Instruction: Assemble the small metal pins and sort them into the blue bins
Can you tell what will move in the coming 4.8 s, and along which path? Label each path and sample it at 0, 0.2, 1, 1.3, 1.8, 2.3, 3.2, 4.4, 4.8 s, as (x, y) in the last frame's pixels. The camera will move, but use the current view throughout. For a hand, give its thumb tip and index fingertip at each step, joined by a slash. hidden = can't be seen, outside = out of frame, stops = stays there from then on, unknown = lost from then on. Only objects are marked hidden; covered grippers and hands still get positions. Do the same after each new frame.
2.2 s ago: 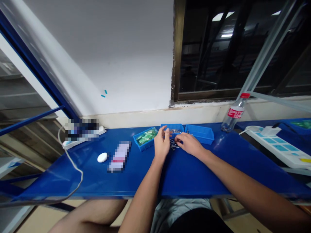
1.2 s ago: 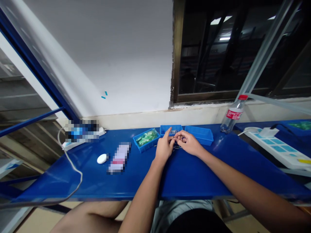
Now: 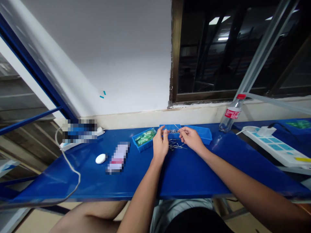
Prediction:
small metal pin: (177, 128) (176, 136) (176, 134) (174, 135) (175, 134) (174, 136) (174, 136) hidden hidden
left hand: (166, 131)/(166, 126) (167, 131)/(166, 126) (175, 140)/(177, 137) (174, 138)/(176, 135) (173, 135)/(171, 128) (175, 137)/(170, 127) (171, 136)/(169, 126) (172, 135)/(171, 127) (173, 136)/(172, 128)
right hand: (179, 129)/(179, 134) (176, 136)/(176, 140) (177, 137)/(176, 131) (176, 136)/(177, 136) (177, 137)/(173, 132) (177, 139)/(174, 137) (174, 136)/(175, 140) (177, 142)/(175, 144) (176, 141)/(174, 141)

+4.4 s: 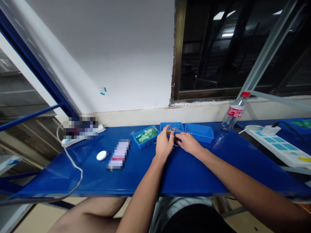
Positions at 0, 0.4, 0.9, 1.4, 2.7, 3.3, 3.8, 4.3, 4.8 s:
left hand: (173, 133)/(171, 125) (173, 134)/(172, 126) (174, 133)/(174, 127) (180, 134)/(179, 130) (177, 137)/(175, 126) (168, 130)/(169, 126) (171, 131)/(171, 127) (172, 133)/(173, 129) (174, 138)/(178, 135)
right hand: (177, 140)/(175, 142) (177, 139)/(175, 139) (180, 139)/(178, 138) (179, 134)/(179, 133) (180, 137)/(181, 141) (173, 142)/(173, 142) (173, 148)/(169, 150) (177, 141)/(175, 143) (178, 136)/(179, 134)

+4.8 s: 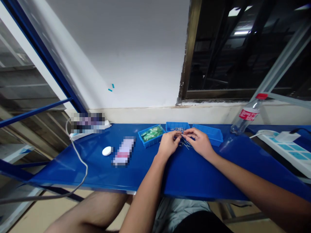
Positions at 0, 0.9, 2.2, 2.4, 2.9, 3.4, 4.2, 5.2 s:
small metal pin: (182, 135) (181, 135) (195, 125) hidden hidden hidden hidden hidden
left hand: (180, 138)/(184, 135) (180, 138)/(183, 136) (183, 146)/(184, 142) (182, 145)/(184, 143) (180, 144)/(183, 142) (178, 138)/(182, 134) (183, 136)/(185, 134) (183, 137)/(182, 129)
right hand: (184, 136)/(185, 134) (184, 137)/(183, 136) (197, 127)/(194, 125) (198, 126)/(195, 124) (197, 128)/(196, 129) (198, 128)/(194, 127) (184, 139)/(185, 138) (184, 138)/(184, 137)

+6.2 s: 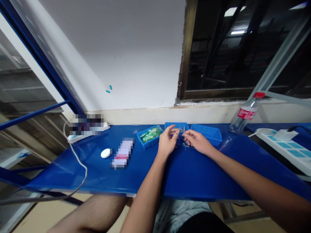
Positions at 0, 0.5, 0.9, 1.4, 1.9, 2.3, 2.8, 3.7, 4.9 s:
small metal pin: (184, 132) (177, 140) (179, 139) (180, 137) (182, 136) (182, 135) (183, 136) (182, 136) (181, 136)
left hand: (179, 132)/(177, 126) (172, 128)/(172, 126) (174, 130)/(173, 126) (177, 136)/(180, 133) (180, 138)/(184, 137) (182, 137)/(184, 136) (183, 136)/(185, 139) (178, 140)/(182, 133) (180, 140)/(183, 138)
right hand: (184, 135)/(183, 137) (179, 143)/(178, 143) (178, 149)/(175, 150) (182, 138)/(183, 137) stops

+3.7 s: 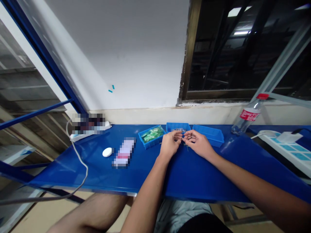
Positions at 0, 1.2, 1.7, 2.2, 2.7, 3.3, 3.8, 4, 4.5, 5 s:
small metal pin: (183, 137) (182, 137) (185, 136) (194, 129) hidden hidden hidden hidden hidden hidden
left hand: (180, 141)/(183, 133) (181, 140)/(185, 138) (182, 139)/(186, 136) (188, 149)/(189, 146) (184, 147)/(187, 143) (180, 141)/(185, 137) (182, 139)/(185, 132) (184, 139)/(185, 131) (187, 138)/(189, 138) (182, 142)/(186, 139)
right hand: (183, 139)/(184, 137) (184, 138)/(184, 137) (186, 139)/(185, 136) (196, 132)/(193, 131) (195, 132)/(193, 132) (197, 131)/(197, 134) (187, 139)/(184, 138) stops

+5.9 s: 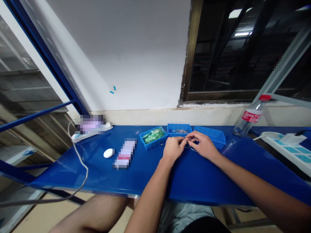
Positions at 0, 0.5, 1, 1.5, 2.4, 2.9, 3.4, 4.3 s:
small metal pin: (187, 138) (185, 138) (185, 137) (186, 137) (196, 132) hidden hidden hidden
left hand: (187, 140)/(189, 141) (183, 142)/(187, 139) (185, 140)/(188, 139) (182, 141)/(185, 135) (199, 156)/(201, 154) (186, 148)/(189, 147) (182, 146)/(189, 142) (186, 137)/(186, 133)
right hand: (188, 141)/(186, 139) (186, 141)/(186, 138) (188, 141)/(185, 140) (186, 140)/(187, 138) (196, 135)/(196, 136) (195, 135)/(195, 136) (192, 137)/(191, 138) (189, 140)/(188, 138)

